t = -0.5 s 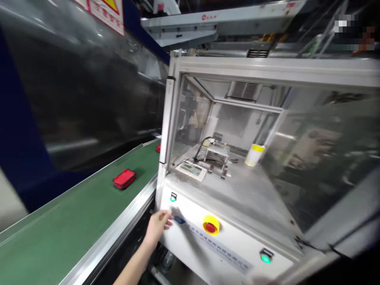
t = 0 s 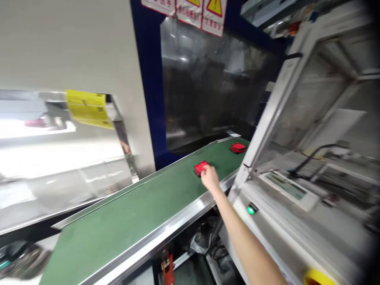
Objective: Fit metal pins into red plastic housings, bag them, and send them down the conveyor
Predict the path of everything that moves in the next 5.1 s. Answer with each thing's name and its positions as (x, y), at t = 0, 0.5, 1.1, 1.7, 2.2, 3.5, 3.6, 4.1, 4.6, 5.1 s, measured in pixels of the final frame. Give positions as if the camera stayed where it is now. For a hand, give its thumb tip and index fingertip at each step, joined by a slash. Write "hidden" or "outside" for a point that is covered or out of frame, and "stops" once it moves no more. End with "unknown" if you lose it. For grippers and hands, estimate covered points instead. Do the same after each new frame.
red plastic housing with black trim: (201, 168) (194, 173) outside outside outside outside outside outside outside outside
right hand: (201, 171)/(201, 169) (189, 173)/(194, 172) outside outside outside unknown

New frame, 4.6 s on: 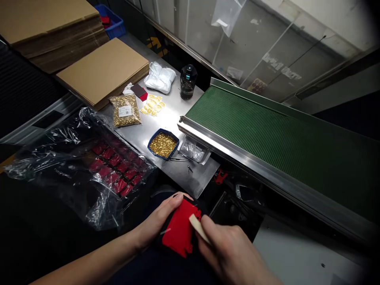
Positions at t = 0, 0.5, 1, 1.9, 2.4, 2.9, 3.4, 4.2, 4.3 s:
red plastic housing with black trim: (182, 226) (170, 221) (173, 224) (169, 206) (183, 206) (169, 183) (168, 204) (191, 227) (189, 229)
round cream felt pad: (199, 229) (205, 242) (183, 240) (197, 179) stops
small metal nail clipper: (190, 169) (190, 169) (190, 169) (190, 169) (190, 169) (190, 169) (192, 172) (190, 198) (189, 199)
left hand: (184, 193)/(193, 202) (170, 190)/(187, 195) (175, 191)/(187, 199) (171, 184)/(184, 193) (183, 183)/(191, 202) (165, 184)/(169, 174) (155, 205)/(166, 176) (190, 235)/(199, 184) (188, 236)/(198, 186)
right hand: (194, 241)/(195, 245) (200, 246)/(199, 249) (182, 241)/(184, 248) (193, 193)/(193, 174) (197, 219)/(188, 191) (187, 173)/(184, 185) (190, 171)/(191, 171) (204, 211)/(194, 193) (203, 212)/(192, 193)

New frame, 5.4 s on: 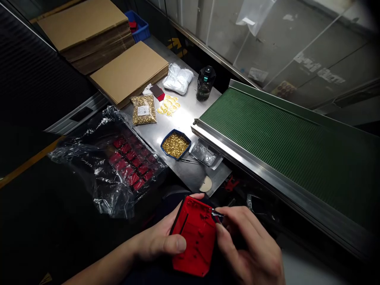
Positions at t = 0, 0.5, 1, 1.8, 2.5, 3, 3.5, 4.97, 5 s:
red plastic housing with black trim: (195, 237) (192, 234) (191, 232) (191, 231) (186, 230) (189, 230) (192, 230) (193, 238) (193, 238)
small metal nail clipper: (217, 215) (195, 204) (196, 203) (200, 204) (195, 208) (197, 206) (203, 206) (227, 204) (228, 204)
left hand: (184, 243)/(202, 196) (185, 244)/(203, 195) (185, 239)/(205, 195) (182, 244)/(204, 197) (181, 268)/(201, 199) (184, 268)/(202, 198) (186, 254)/(203, 197) (172, 284)/(208, 235) (172, 284)/(208, 234)
right hand: (221, 227)/(216, 213) (208, 218)/(199, 201) (209, 220)/(201, 199) (206, 218)/(201, 202) (198, 223)/(197, 206) (203, 221)/(199, 203) (212, 221)/(201, 205) (201, 202)/(197, 206) (201, 202)/(197, 207)

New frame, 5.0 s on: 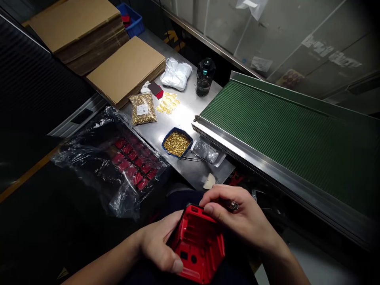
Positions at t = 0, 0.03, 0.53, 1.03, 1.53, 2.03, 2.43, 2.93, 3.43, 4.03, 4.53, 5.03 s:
red plastic housing with black trim: (198, 244) (198, 244) (200, 238) (198, 233) (197, 230) (199, 228) (204, 222) (192, 206) (194, 216) (196, 225) (195, 228) (194, 230)
small metal nail clipper: (233, 207) (233, 206) (232, 199) (241, 212) (243, 212) (264, 203) (219, 191) (249, 207) (243, 213) (245, 237) (236, 238) (235, 240)
left hand: outside/(214, 239) outside/(214, 238) (181, 284)/(219, 233) (180, 273)/(216, 235) (182, 270)/(217, 230) (181, 259)/(215, 200) (193, 221)/(219, 201) (193, 177)/(204, 187) (194, 181)/(202, 196) (198, 187)/(201, 195) (198, 190)/(202, 195) (198, 194)/(201, 197)
right hand: (205, 205)/(200, 210) (204, 205)/(201, 210) (213, 193)/(208, 201) (217, 207)/(216, 212) (220, 205)/(217, 211) (238, 191)/(235, 196) (205, 191)/(192, 187) (238, 209)/(237, 204) (248, 226)/(241, 208) (248, 250)/(249, 237) (238, 251)/(237, 240) (238, 251)/(237, 243)

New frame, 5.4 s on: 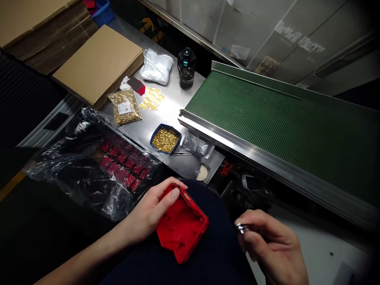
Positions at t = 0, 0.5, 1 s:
red plastic housing with black trim: (182, 224) (181, 229) (180, 233)
small metal nail clipper: (243, 228) (220, 228) (224, 227)
left hand: (183, 189)/(188, 191) (179, 193)/(185, 196) (177, 196)/(183, 198)
right hand: (240, 231)/(235, 227) (229, 238)/(221, 226) (231, 237)/(225, 225)

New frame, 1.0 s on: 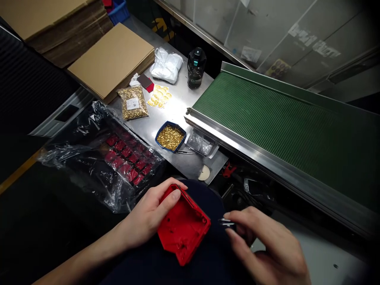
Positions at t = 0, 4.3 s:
red plastic housing with black trim: (183, 225) (197, 211)
orange-handled cutters: (229, 169) (232, 197)
left hand: (182, 189)/(187, 192) (201, 201)/(199, 203)
right hand: (233, 233)/(229, 220) (230, 191)/(232, 193)

